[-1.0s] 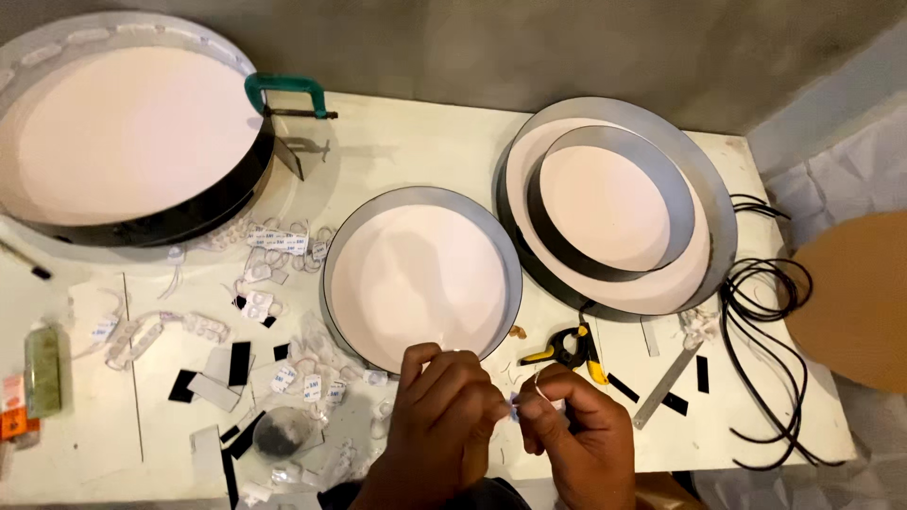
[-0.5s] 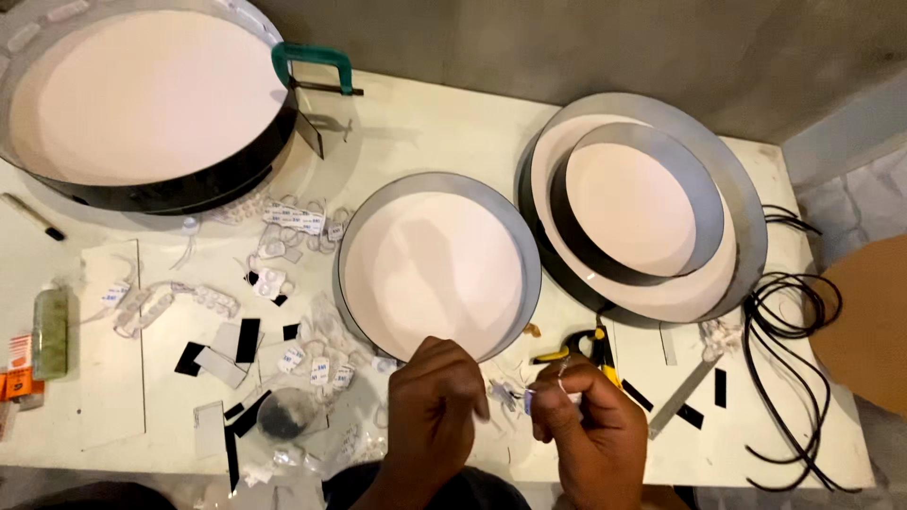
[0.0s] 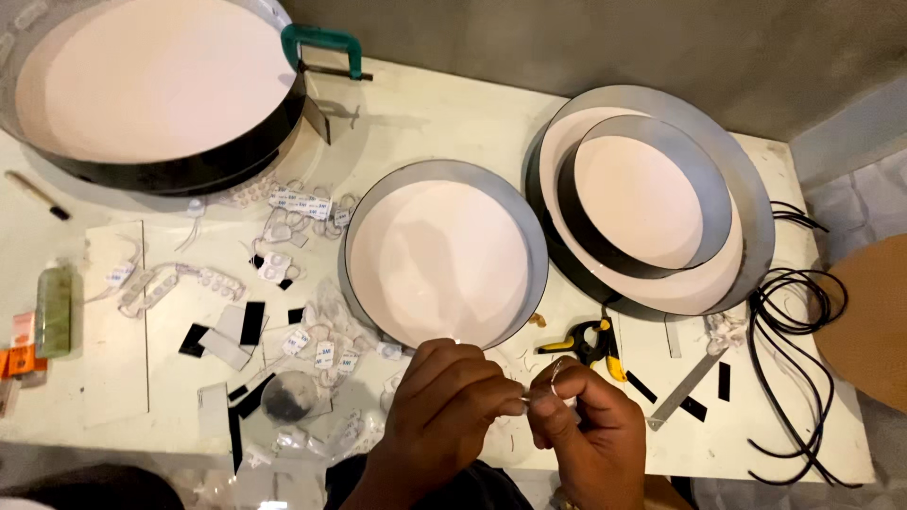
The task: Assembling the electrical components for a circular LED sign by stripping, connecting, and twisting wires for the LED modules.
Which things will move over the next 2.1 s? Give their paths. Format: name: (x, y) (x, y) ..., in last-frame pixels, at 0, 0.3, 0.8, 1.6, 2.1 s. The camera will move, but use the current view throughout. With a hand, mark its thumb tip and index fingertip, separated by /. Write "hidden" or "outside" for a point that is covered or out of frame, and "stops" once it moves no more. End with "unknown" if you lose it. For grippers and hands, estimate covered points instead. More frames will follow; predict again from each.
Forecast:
white LED module with thin wires: (540, 401) (527, 387) (535, 377) (508, 383) (512, 375)
left hand: (511, 390)/(512, 397) (494, 364)/(478, 390) (525, 382)/(521, 358) (468, 345)/(460, 380) (482, 365)/(487, 351)
right hand: (539, 393)/(550, 413) (525, 390)/(529, 406) (540, 372)/(550, 399) (514, 387)/(507, 382) (514, 377)/(509, 373)

